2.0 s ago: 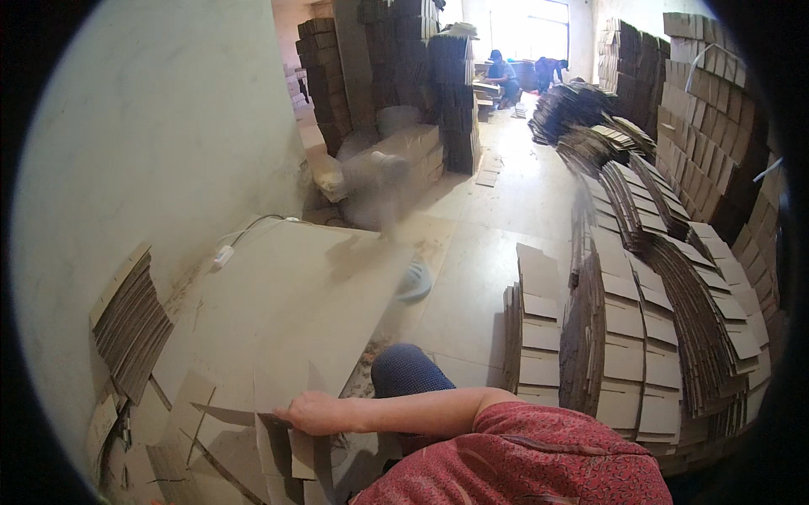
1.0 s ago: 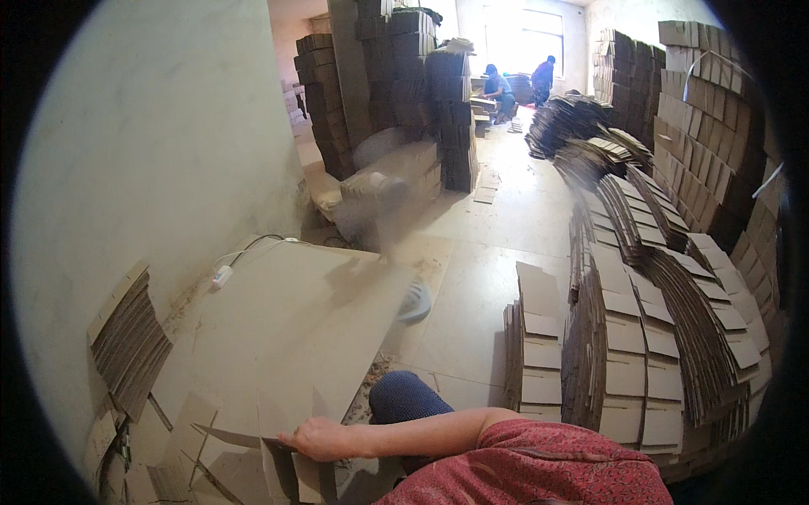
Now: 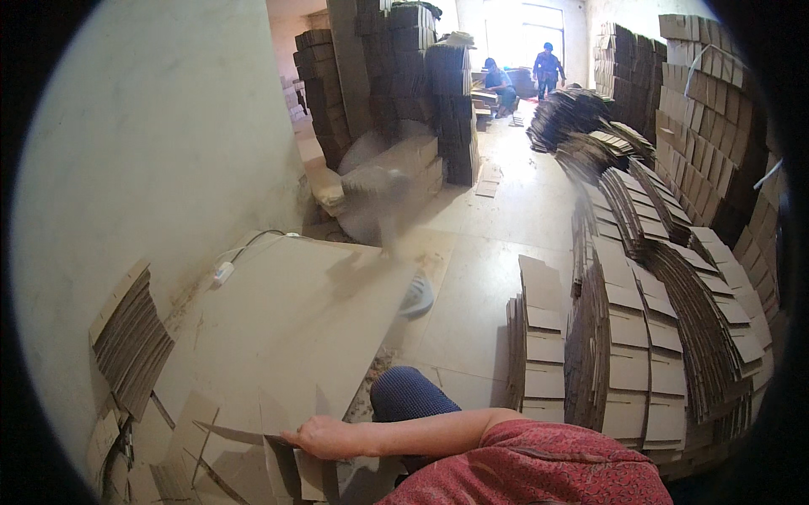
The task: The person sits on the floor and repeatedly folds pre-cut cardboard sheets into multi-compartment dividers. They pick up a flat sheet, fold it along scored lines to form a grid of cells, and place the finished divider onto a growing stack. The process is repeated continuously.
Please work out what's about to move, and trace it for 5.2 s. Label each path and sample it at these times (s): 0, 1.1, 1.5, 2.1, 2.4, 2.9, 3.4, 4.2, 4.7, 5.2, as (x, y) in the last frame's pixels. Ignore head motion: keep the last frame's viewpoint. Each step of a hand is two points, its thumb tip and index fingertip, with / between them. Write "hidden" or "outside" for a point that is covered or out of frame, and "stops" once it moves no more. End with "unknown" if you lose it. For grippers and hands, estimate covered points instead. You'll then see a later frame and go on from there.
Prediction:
cardboard grid divider: (291, 468) outside (253, 504) (266, 490) (263, 448) (263, 413) (255, 419) (239, 443) (239, 443) (262, 444)
long slotted cardboard strip: hidden outside outside outside (285, 465) (284, 437) (278, 440) (263, 444) (263, 444) (255, 471)
short slotted cardboard strip: hidden (185, 441) (185, 441) (185, 441) (185, 441) (190, 438) (138, 400) (202, 415) (237, 360) (255, 399)
left hand: outside (203, 493)/(202, 497) (241, 477)/(244, 483) (247, 462)/(250, 473) (221, 444)/(204, 440) (218, 427)/(206, 421) (143, 406)/(143, 409) (206, 431)/(200, 416) (253, 460)/(248, 454) (243, 482)/(240, 476)
right hand: (306, 446)/(284, 432) (311, 438)/(275, 435) (316, 431)/(281, 427) (325, 417)/(300, 414) (316, 360)/(298, 357) (306, 327)/(292, 324) (293, 339)/(288, 330) (277, 372)/(273, 369) (338, 342)/(328, 336) (357, 370)/(349, 368)

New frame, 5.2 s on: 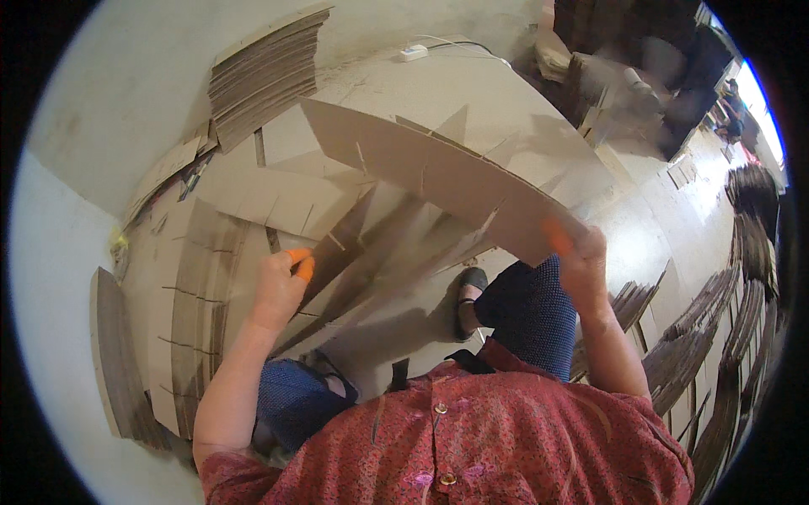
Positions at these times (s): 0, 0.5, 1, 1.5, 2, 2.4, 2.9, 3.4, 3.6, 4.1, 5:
cardboard grid divider: (398, 236) (406, 243) (419, 236) (436, 223) (426, 216) (419, 198) (410, 193) (410, 193) (410, 193) (410, 193) (435, 189)
long slotted cardboard strip: (331, 255) (332, 255) (337, 242) (351, 236) (342, 234) (356, 225) (356, 206) (356, 206) hidden hidden hidden
short slotted cardboard strip: (442, 174) (450, 173) (445, 197) (437, 191) (436, 194) (450, 170) (454, 153) (454, 153) (454, 153) (454, 153) (464, 158)
short slotted cardboard strip: (268, 198) (268, 198) (268, 198) (268, 198) (268, 198) (256, 192) (270, 135) (295, 177) (363, 169) (431, 175) (428, 194)
left hand: (309, 261)/(310, 251) (304, 258)/(301, 251) (305, 257)/(303, 250) (347, 226)/(336, 206) (351, 201)/(337, 207) (275, 225)/(283, 202) (250, 167)/(254, 150) (266, 182)/(266, 174) (331, 189)/(336, 165) (333, 135)/(317, 112) (340, 153)/(339, 148)
right hand: (546, 228)/(539, 219) (547, 240)/(540, 230) (532, 240)/(528, 230) (515, 240)/(511, 233) (521, 245)/(516, 235) (528, 213)/(526, 208) (529, 187)/(534, 168) (479, 209)/(463, 206) (481, 182)/(460, 186) (527, 239)/(523, 231) (512, 258)/(507, 249)

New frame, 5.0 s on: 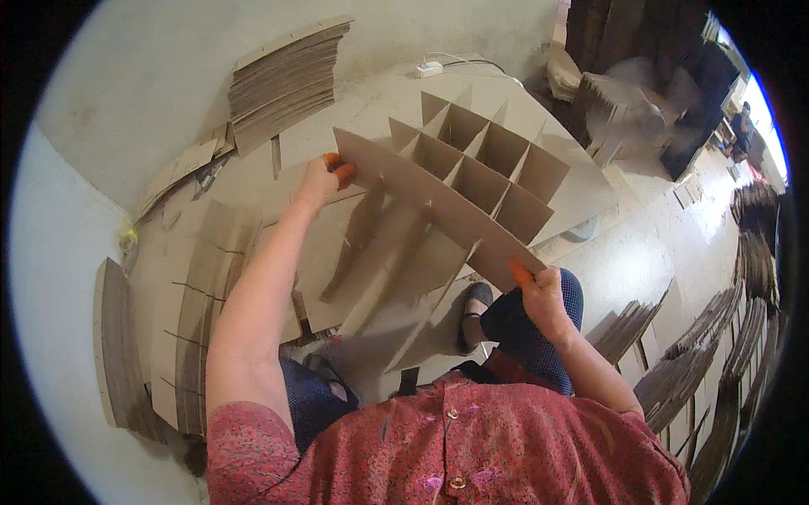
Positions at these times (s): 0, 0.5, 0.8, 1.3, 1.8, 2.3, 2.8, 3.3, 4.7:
cardboard grid divider: (442, 202) (443, 204) (431, 191) (429, 171) (428, 171) (457, 170) (492, 156) (534, 146) (537, 161)
short slotted cardboard strip: (436, 206) (433, 209) (428, 198) (427, 189) (429, 192) (453, 185) (482, 168) (519, 162) (522, 175)
short slotted cardboard strip: (303, 196) (303, 196) (303, 196) (303, 196) (303, 196) (303, 196) (338, 199) (340, 225) (322, 244)
left hand: (353, 166)/(352, 161) (362, 217)/(352, 214) (361, 213)/(358, 204) (372, 221)/(377, 187) (372, 219)/(379, 179) (358, 201)/(342, 177) (360, 213)/(351, 190) (343, 226)/(341, 225) (331, 273)/(334, 258)
right hand: (514, 271)/(510, 262) (517, 263)/(499, 219) (526, 256)/(504, 216) (531, 260)/(507, 218) (537, 260)/(509, 217) (541, 243)/(522, 210) (539, 229)/(527, 194) (527, 207)/(517, 174) (517, 249)/(521, 236)

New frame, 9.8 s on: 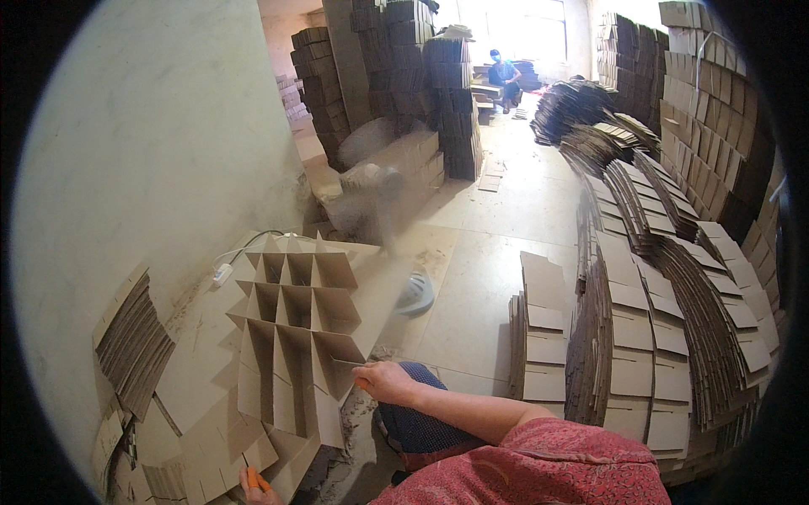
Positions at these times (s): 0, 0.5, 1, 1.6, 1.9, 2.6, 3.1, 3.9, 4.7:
cardboard grid divider: (296, 330) (294, 330) (292, 330) (294, 332) (295, 329) (292, 338) (292, 338) (280, 358) (284, 348)
short slotted cardboard strip: (230, 460) (230, 461) (231, 464) (226, 464) (226, 461) (288, 467) (261, 326) (284, 383) (280, 383)
left hand: (257, 482)/(250, 470) (256, 481)/(250, 471) (255, 475)/(251, 467) (254, 476)/(246, 466) (253, 476)/(245, 465) (241, 492)/(225, 481) (258, 429)/(234, 415) (239, 438)/(223, 430) (308, 434)/(301, 429)
right hand: (356, 381)/(354, 374) (355, 381)/(355, 374) (356, 382)/(360, 378) (356, 383)/(357, 379) (357, 385)/(359, 380) (345, 430)/(335, 423) (365, 342)/(352, 341) (359, 378)/(352, 374) (358, 381)/(353, 378)

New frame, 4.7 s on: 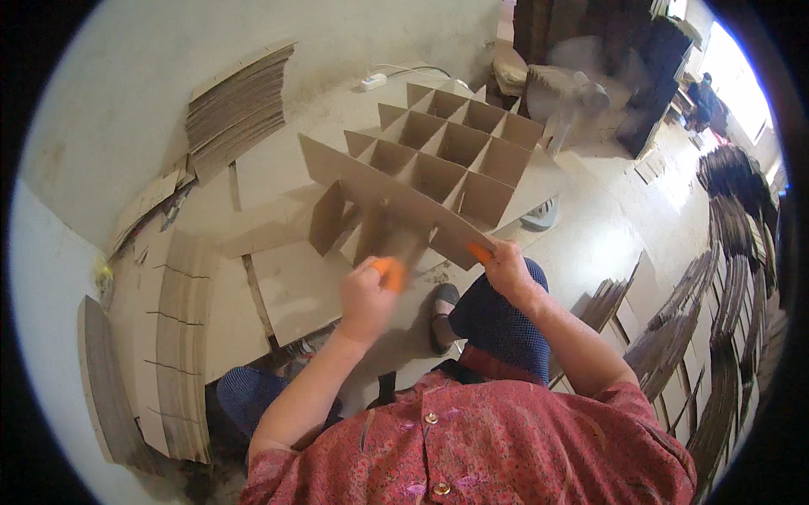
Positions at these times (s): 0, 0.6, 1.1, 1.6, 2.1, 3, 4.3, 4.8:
cardboard grid divider: (427, 170) (416, 171) (425, 168) (411, 188) (397, 205) (403, 220) (607, 337) (633, 333)
short slotted cardboard strip: (398, 202) (392, 205) (383, 191) (348, 218) (347, 244) hidden hidden hidden
left hand: (398, 268)/(395, 259) (365, 260)/(351, 248) (319, 244)/(302, 230) (290, 274)/(289, 285) (296, 283)/(293, 290) (406, 326)/(408, 292) (396, 365)/(401, 355) (385, 365)/(390, 355)
right hand: (478, 247)/(473, 241) (468, 238)/(441, 201) (458, 248)/(437, 209) (416, 255)/(383, 212) (419, 272)/(378, 238) (387, 273)/(402, 242) (586, 361)/(599, 354) (596, 362)/(615, 351)

